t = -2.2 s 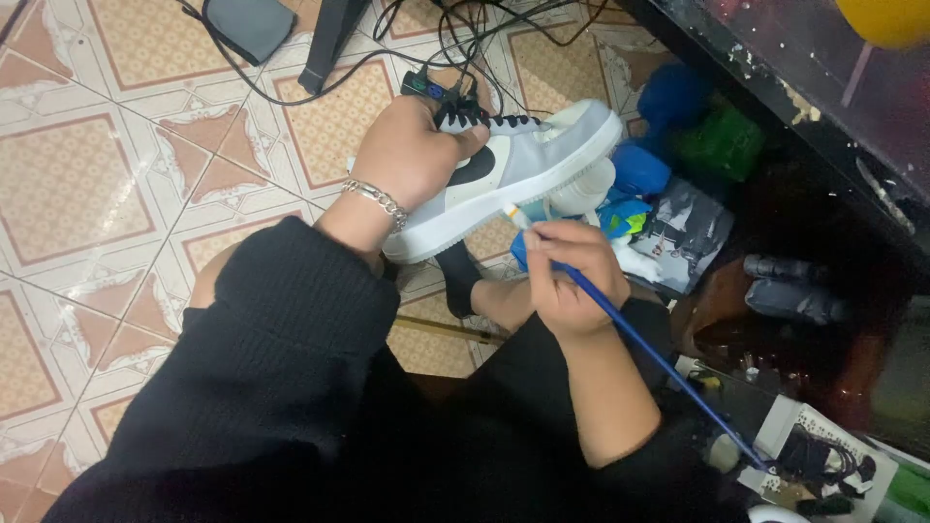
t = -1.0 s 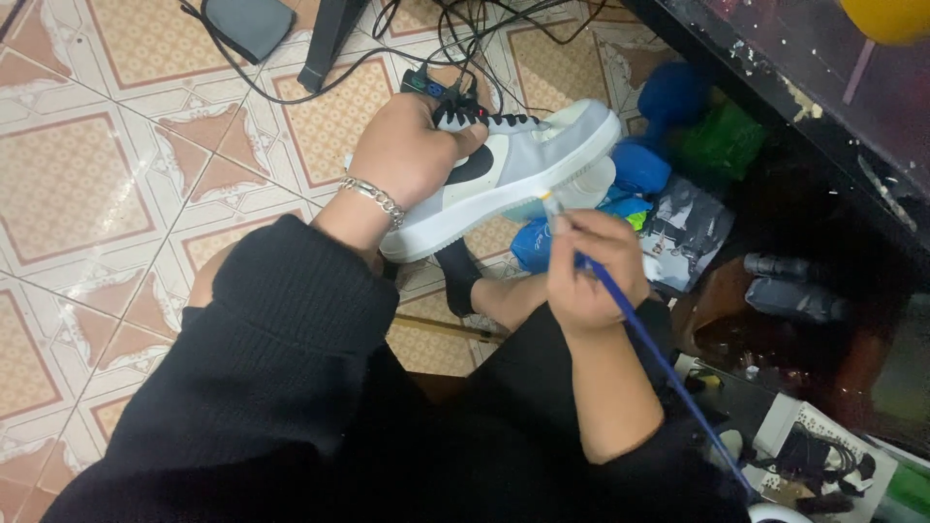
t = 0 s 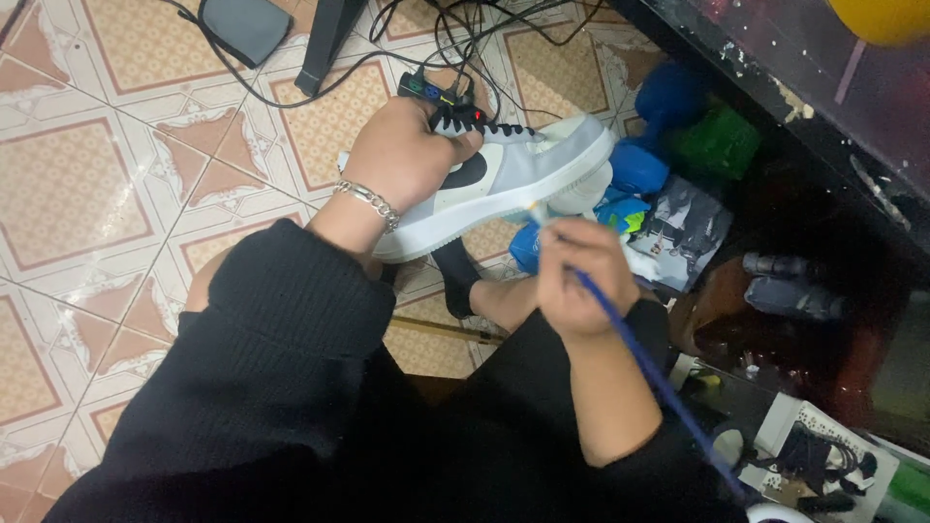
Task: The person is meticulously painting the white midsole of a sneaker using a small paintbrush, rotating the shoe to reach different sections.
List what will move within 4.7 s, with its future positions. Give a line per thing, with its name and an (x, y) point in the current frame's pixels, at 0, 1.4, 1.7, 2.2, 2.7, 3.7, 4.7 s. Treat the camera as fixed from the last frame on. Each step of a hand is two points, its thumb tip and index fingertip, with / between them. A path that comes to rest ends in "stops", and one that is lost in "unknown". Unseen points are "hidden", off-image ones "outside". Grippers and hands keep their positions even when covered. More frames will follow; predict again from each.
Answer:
white and grey sneaker with black laces: (484, 180) (482, 182) (481, 181) (479, 178) (501, 159) (527, 175) (501, 161)
blue-handled paintbrush: (638, 352) (656, 334) (643, 346) (669, 350) outside outside (719, 341)
left hand: (479, 138)/(434, 158) (476, 142)/(450, 147) (472, 140)/(446, 147) (473, 137)/(447, 139) (505, 129)/(447, 94) (541, 163)/(477, 175) (506, 143)/(459, 149)
right hand: (545, 231)/(555, 245) (600, 203)/(589, 229) (546, 219)/(545, 251) (571, 232)/(582, 270) outside outside (615, 231)/(631, 263)

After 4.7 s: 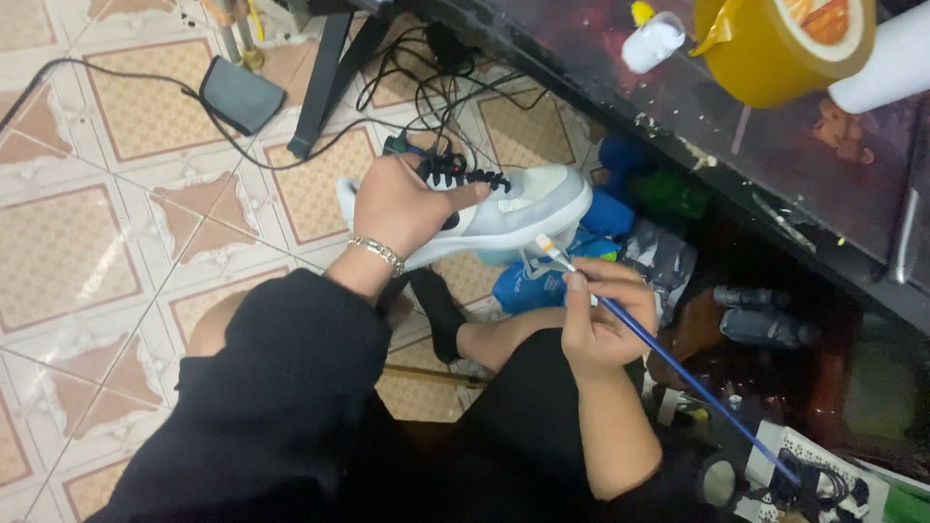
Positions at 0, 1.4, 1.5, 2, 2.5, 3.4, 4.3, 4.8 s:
white and grey sneaker with black laces: (472, 211) (462, 208) (462, 209) (459, 208) stops
blue-handled paintbrush: (668, 359) (613, 358) (611, 356) (624, 358) (639, 349) (656, 338) (666, 333) (676, 325)
left hand: (475, 196)/(436, 202) (468, 188)/(428, 201) (482, 183)/(404, 196) (481, 185)/(404, 194) (481, 184)/(404, 195) (480, 185)/(405, 195) (476, 187)/(402, 192) (466, 190)/(420, 207)
right hand: (572, 266)/(589, 294) (524, 269)/(536, 295) (519, 276)/(537, 287) (540, 273)/(555, 283) (551, 263)/(564, 274) (556, 262)/(572, 272) (567, 256)/(586, 268) (587, 239)/(598, 262)

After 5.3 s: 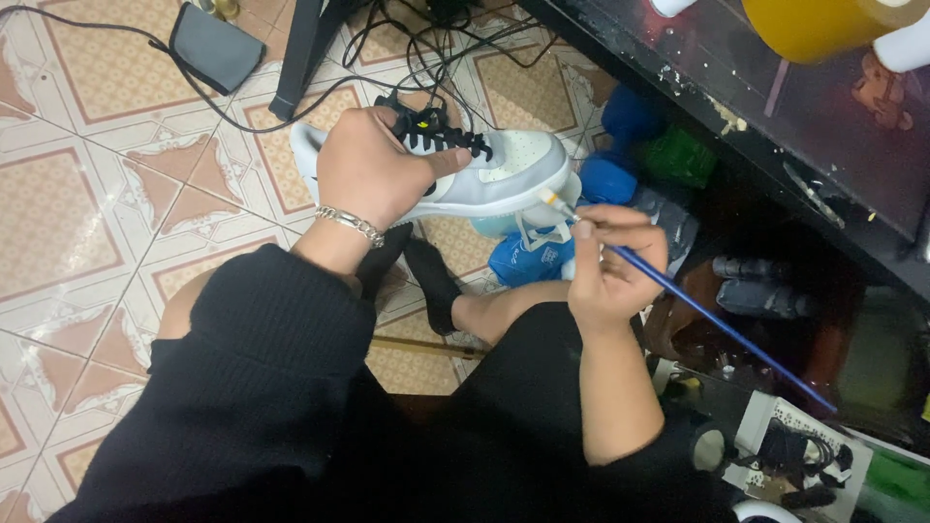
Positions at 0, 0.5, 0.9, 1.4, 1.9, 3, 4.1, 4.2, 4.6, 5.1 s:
white and grey sneaker with black laces: (442, 173) (442, 174) (441, 174) (443, 179) (442, 178) (449, 182) (473, 194) (470, 192) (470, 191) (461, 187)
blue-handled paintbrush: (689, 301) (697, 292) (697, 305) (660, 331) (615, 355) (651, 357) outside outside outside (876, 270)
left hand: (457, 152)/(404, 170) (458, 157)/(410, 170) (460, 158)/(411, 166) (454, 154)/(412, 163) (453, 156)/(408, 163) (461, 155)/(404, 149) (494, 172)/(447, 169) (489, 167)/(443, 171) (480, 166)/(434, 176) (476, 158)/(432, 164)
right hand: (581, 210)/(594, 234) (605, 205)/(615, 230) (590, 213)/(602, 241) (554, 227)/(562, 257) (518, 244)/(522, 274) (564, 247)/(575, 280) outside outside outside (768, 183)/(795, 217)

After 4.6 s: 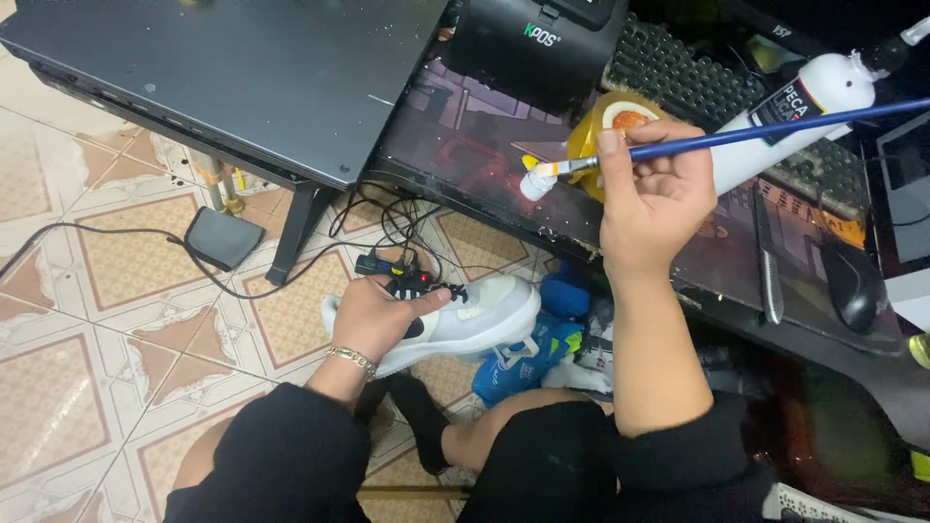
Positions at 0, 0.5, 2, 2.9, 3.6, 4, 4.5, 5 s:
white and grey sneaker with black laces: (437, 320) (429, 317) (427, 319) (423, 320) stops
blue-handled paintbrush: (734, 137) (702, 329) (610, 432) (604, 442) (638, 424) (640, 422) (636, 411) (636, 420)
right hand: (612, 123)/(636, 128) (622, 284)/(648, 303) (509, 350)/(519, 373) (503, 352)/(512, 374) (535, 344)/(548, 367) stops

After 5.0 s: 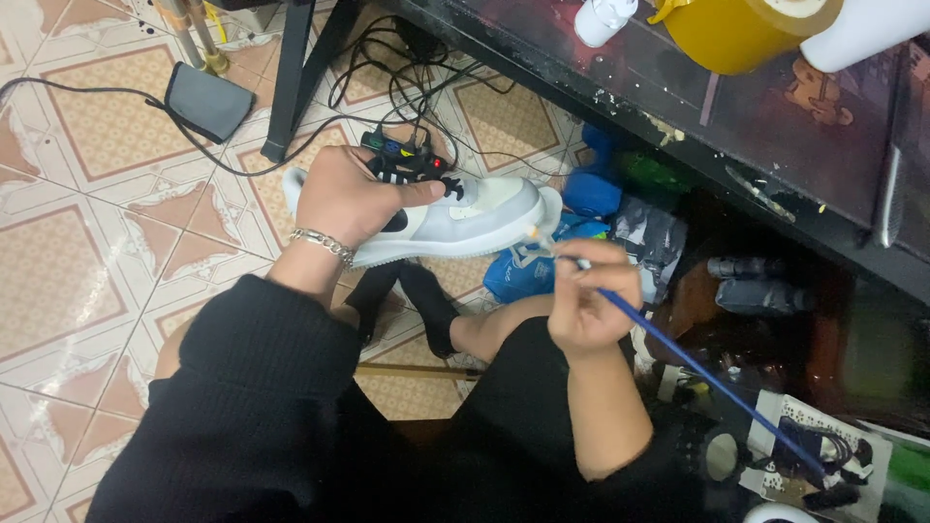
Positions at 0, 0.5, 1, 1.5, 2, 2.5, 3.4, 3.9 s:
white and grey sneaker with black laces: (423, 218) (423, 219) (424, 218) (427, 176) (404, 179) (423, 183) (418, 223) (418, 200)
blue-handled paintbrush: (677, 352) (656, 355) (676, 349) (706, 316) (722, 312) outside outside outside
left hand: (432, 188)/(396, 197) (430, 190)/(393, 199) (434, 187)/(400, 197) (404, 143)/(384, 166) (360, 156)/(352, 184) (398, 191)/(386, 208) (378, 227)/(382, 213) (361, 169)/(362, 165)
right hand: (563, 258)/(570, 282) (534, 265)/(545, 293) (565, 252)/(573, 280) (627, 227)/(637, 254) (617, 238)/(630, 257) outside outside outside

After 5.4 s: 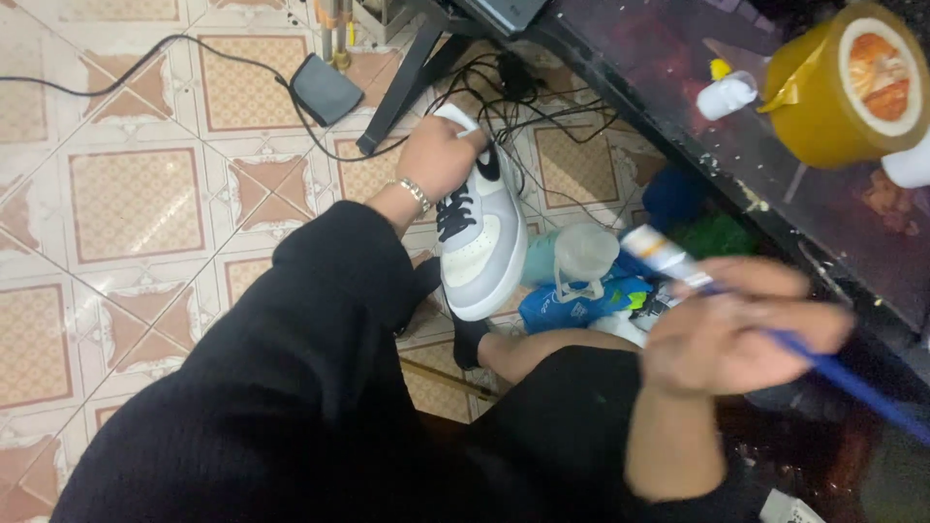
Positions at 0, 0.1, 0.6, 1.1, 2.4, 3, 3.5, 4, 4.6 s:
white and grey sneaker with black laces: (477, 218) (475, 221) (459, 223) (458, 218) stops
blue-handled paintbrush: (785, 337) (721, 364) (650, 365) (629, 382) (603, 392) (569, 399) (582, 393) (618, 380) (638, 358)
left hand: (481, 137)/(457, 162) (498, 139)/(478, 161) (466, 158)/(449, 161) (451, 151)/(441, 149) (447, 152)/(439, 149) (445, 153)/(435, 147) (448, 150)/(436, 146) (448, 152)/(438, 149) (463, 152)/(441, 155)
right hand: (731, 285)/(758, 306) (626, 300)/(650, 330) (576, 317)/(596, 330) (541, 321)/(559, 334) (521, 324)/(539, 334) (501, 334)/(520, 343) (519, 327)/(535, 339) (530, 318)/(544, 324) (553, 312)/(567, 321)

